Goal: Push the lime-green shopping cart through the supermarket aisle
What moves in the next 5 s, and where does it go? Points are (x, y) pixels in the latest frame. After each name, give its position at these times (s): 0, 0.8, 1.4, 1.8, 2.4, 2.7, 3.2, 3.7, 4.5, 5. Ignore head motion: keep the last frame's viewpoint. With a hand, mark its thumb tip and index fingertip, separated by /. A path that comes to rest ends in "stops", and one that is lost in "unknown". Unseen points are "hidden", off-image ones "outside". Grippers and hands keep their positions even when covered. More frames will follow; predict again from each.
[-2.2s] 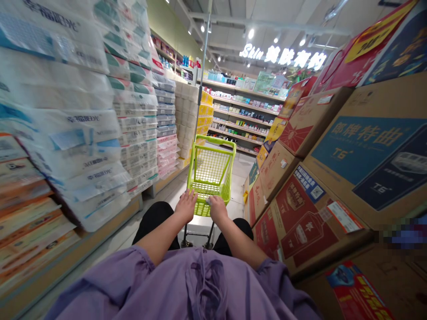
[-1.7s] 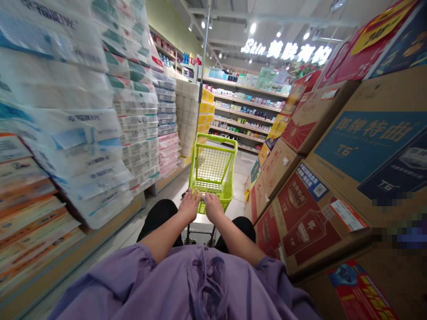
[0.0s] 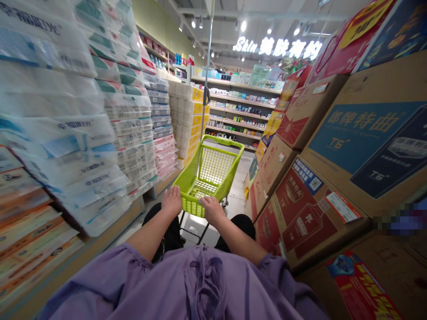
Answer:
lime-green shopping cart: (208, 177) (211, 182) (212, 186) (211, 186) (211, 186) (211, 186) (211, 185) (208, 187) (208, 187) (208, 193)
small white wipe: (201, 201) (211, 188) (222, 188) (236, 183) (228, 187) (224, 190) (217, 193) (210, 194) (202, 188) (189, 196)
left hand: (177, 202)/(181, 188) (187, 204)/(190, 199) (189, 205)/(191, 195) (188, 207)/(191, 196) (204, 202)/(206, 186) (201, 206)/(206, 186) (215, 202)/(216, 194) (204, 198)/(210, 190) (198, 192)/(204, 187) (183, 200)/(188, 196)
right hand: (206, 207)/(200, 202) (218, 196)/(211, 188) (224, 193)/(218, 187) (238, 186)/(233, 182) (208, 190)/(202, 187) (208, 198)/(204, 200) (222, 194)/(217, 190) (228, 194)/(224, 185) (219, 196)/(214, 185) (215, 202)/(210, 191)

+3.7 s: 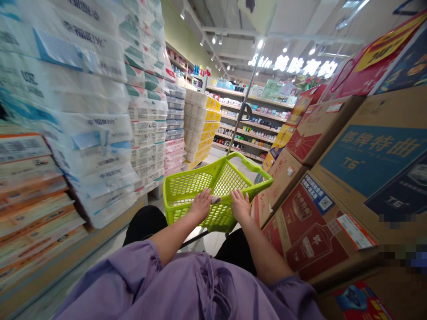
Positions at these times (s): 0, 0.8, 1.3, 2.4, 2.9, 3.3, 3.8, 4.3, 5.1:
small white wipe: (215, 199) (207, 193) (193, 198) (194, 196) (199, 197) (202, 198) (191, 195) (195, 197) (214, 199)
left hand: (208, 203)/(215, 195) (203, 196)/(209, 192) (188, 202)/(192, 199) (194, 202)/(195, 194) (199, 204)/(200, 193) (201, 204)/(202, 196) (194, 201)/(192, 197) (194, 203)/(194, 196) (216, 203)/(213, 192)
right hand: (232, 202)/(229, 192) (223, 202)/(219, 191) (219, 208)/(215, 197) (218, 207)/(217, 196) (218, 206)/(217, 196) (217, 204)/(216, 195) (218, 205)/(216, 195) (219, 206)/(216, 196) (215, 205)/(216, 193)

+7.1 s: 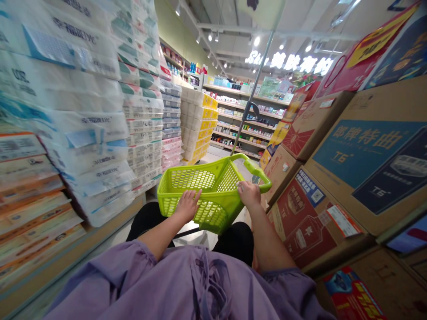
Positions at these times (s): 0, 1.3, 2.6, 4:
lime-green shopping cart: (207, 192) (203, 179) (201, 179) (210, 187)
small white wipe: (239, 187) (231, 175) (226, 170) (211, 180)
left hand: (198, 205)/(201, 192) (223, 197)/(225, 181) (217, 184)/(210, 185) (203, 182)/(198, 188)
right hand: (241, 187)/(239, 186) (234, 183)/(231, 180) (229, 172)/(227, 170) (213, 183)/(212, 180)

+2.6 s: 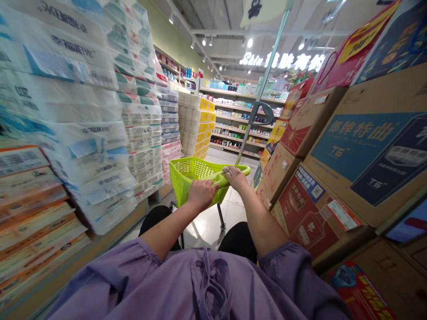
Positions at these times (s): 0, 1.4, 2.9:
lime-green shopping cart: (202, 181) (211, 189) (213, 190)
small white wipe: (225, 172) (210, 182) (214, 185)
left hand: (217, 186)/(211, 187) (203, 185)/(199, 191) (207, 186)/(204, 190)
right hand: (228, 174)/(226, 172) (213, 185)/(212, 182) (219, 187)/(216, 182)

